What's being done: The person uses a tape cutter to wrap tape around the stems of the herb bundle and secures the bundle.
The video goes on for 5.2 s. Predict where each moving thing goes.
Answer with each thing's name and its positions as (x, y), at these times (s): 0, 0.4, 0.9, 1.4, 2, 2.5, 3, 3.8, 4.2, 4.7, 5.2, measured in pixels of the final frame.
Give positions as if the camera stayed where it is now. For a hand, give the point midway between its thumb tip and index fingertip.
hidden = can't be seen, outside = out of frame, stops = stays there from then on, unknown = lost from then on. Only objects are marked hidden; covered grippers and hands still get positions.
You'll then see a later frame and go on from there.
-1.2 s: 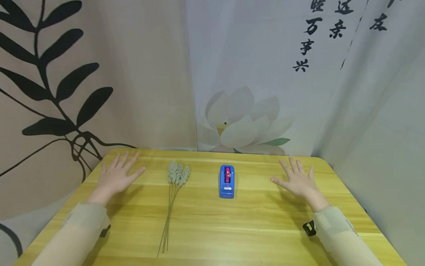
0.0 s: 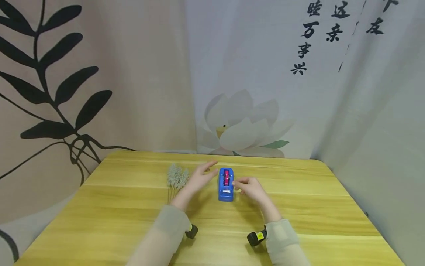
left hand: (213, 165) (217, 171) (219, 176) stops
right hand: (230, 182) (228, 183) (224, 188) (223, 190) (223, 189) (223, 189) (222, 184) (224, 185) (224, 187) (224, 188) (224, 192)

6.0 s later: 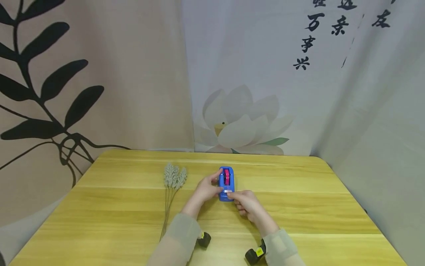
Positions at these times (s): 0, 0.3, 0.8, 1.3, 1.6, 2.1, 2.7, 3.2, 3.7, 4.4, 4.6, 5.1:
strip of clear tape: (228, 189) (228, 189) (228, 190) (228, 190) (228, 190) (228, 193) (228, 196) (229, 198) (229, 201) stops
right hand: (224, 197) (224, 198) (223, 196) (224, 196) (224, 195) (224, 199) (224, 205) (225, 208) (225, 211) (226, 213) (226, 214) (226, 216)

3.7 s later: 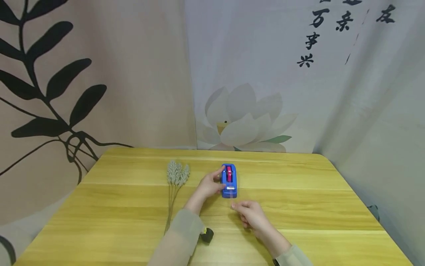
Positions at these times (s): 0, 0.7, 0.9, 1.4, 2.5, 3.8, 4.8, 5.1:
left hand: (221, 174) (221, 174) (221, 175) (221, 174) (221, 174) (171, 179) (171, 203) (169, 204)
right hand: (228, 208) (228, 210) (228, 211) (228, 214) (229, 223) stops

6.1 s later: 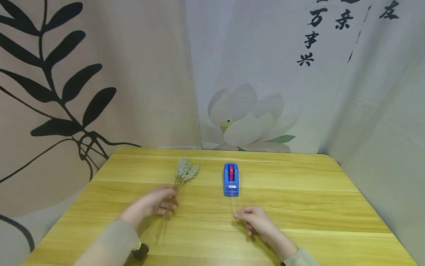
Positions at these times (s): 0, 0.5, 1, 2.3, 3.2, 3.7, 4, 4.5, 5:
dried herb bundle: (177, 188) (173, 190) (171, 189) (176, 198) (227, 241) (251, 208) (250, 198) (265, 195) (263, 202)
strip of clear tape: (233, 202) (233, 202) (233, 203) (235, 194) (236, 186) (235, 186) (235, 188) (235, 195) (234, 201)
left hand: (173, 189) (165, 198) (154, 214) (135, 219) (180, 233) (212, 212) (216, 205) (219, 204) (219, 209)
right hand: (230, 218) (231, 217) (231, 218) (234, 202) (238, 187) (235, 187) (238, 190) (233, 203) (232, 211)

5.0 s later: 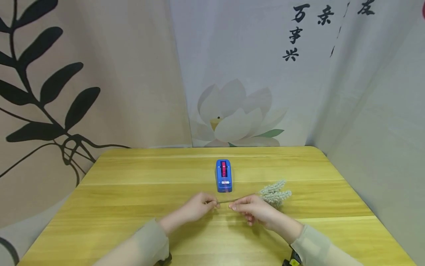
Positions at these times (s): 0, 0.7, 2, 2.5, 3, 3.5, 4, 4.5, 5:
right hand: (226, 207) (225, 210) (226, 199) (223, 202) (221, 201) (220, 204) (235, 193) (232, 203) (230, 200)

